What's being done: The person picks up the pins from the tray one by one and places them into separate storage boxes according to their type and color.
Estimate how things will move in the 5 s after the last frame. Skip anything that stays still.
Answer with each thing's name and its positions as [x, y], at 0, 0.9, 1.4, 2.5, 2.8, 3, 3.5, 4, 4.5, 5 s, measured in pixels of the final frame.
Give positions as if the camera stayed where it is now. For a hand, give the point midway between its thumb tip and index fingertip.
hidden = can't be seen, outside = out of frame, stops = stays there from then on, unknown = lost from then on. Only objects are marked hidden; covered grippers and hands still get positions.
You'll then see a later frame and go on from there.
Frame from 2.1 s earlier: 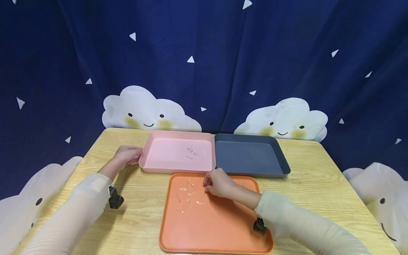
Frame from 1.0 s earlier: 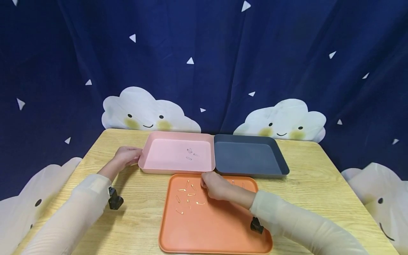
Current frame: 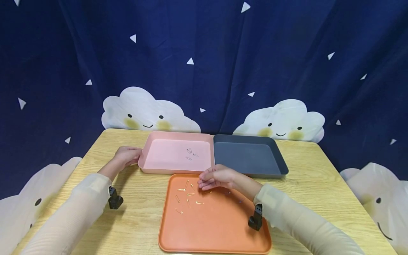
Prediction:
silver safety pin: [200, 187] [197, 171] [196, 161] [191, 148] [194, 147] [193, 147] [189, 147] stops
right hand: [201, 179] [198, 168] [197, 157] [194, 145] [197, 144] [196, 145] [197, 143] [210, 163] [226, 190] [229, 194]

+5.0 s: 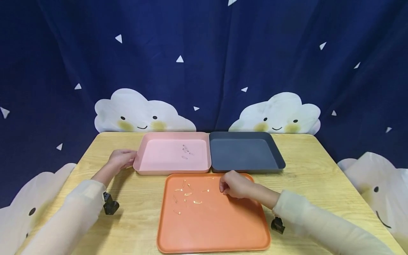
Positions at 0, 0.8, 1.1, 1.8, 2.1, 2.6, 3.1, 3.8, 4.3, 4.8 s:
silver safety pin: hidden [219, 188] [218, 189] [214, 182] [209, 176] [200, 160] [198, 148] [198, 144] [194, 147] [191, 152]
right hand: [226, 192] [224, 187] [222, 189] [214, 179] [209, 173] [201, 158] [199, 146] [198, 142] [197, 144] [195, 145]

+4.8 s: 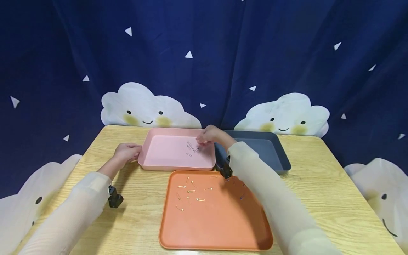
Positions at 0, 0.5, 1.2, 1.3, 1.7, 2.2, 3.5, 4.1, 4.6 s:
silver safety pin: hidden hidden hidden hidden [221, 194] [221, 196] [209, 185] [203, 172] [197, 158]
right hand: [200, 143] [212, 158] [228, 187] [229, 189] [225, 199] [225, 197] [211, 183] [203, 171] [198, 158]

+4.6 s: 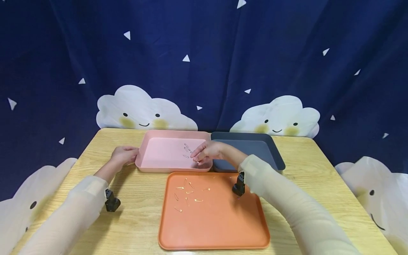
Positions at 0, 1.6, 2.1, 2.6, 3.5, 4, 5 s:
silver safety pin: [194, 159] [176, 149] [179, 151] [177, 155] stops
right hand: [196, 159] [179, 149] [182, 146] [189, 149] [233, 191] [237, 197] [234, 196]

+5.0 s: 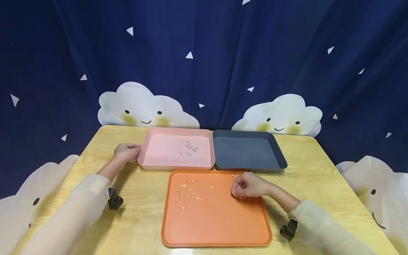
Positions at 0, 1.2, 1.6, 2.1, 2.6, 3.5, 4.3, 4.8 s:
silver safety pin: [235, 194] [217, 187] [212, 178] [205, 163] [199, 151] [187, 142] [185, 144] [183, 148]
right hand: [237, 194] [220, 185] [215, 177] [208, 163] [200, 151] [188, 141] [187, 141] [206, 154]

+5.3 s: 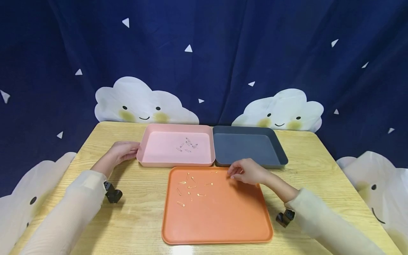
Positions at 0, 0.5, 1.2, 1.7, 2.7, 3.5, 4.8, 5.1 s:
silver safety pin: hidden hidden hidden [223, 184] [218, 189] [210, 175] [194, 140] [191, 137]
right hand: [231, 177] [230, 184] [225, 185] [227, 186] [220, 190] [213, 174] [196, 141] [193, 138]

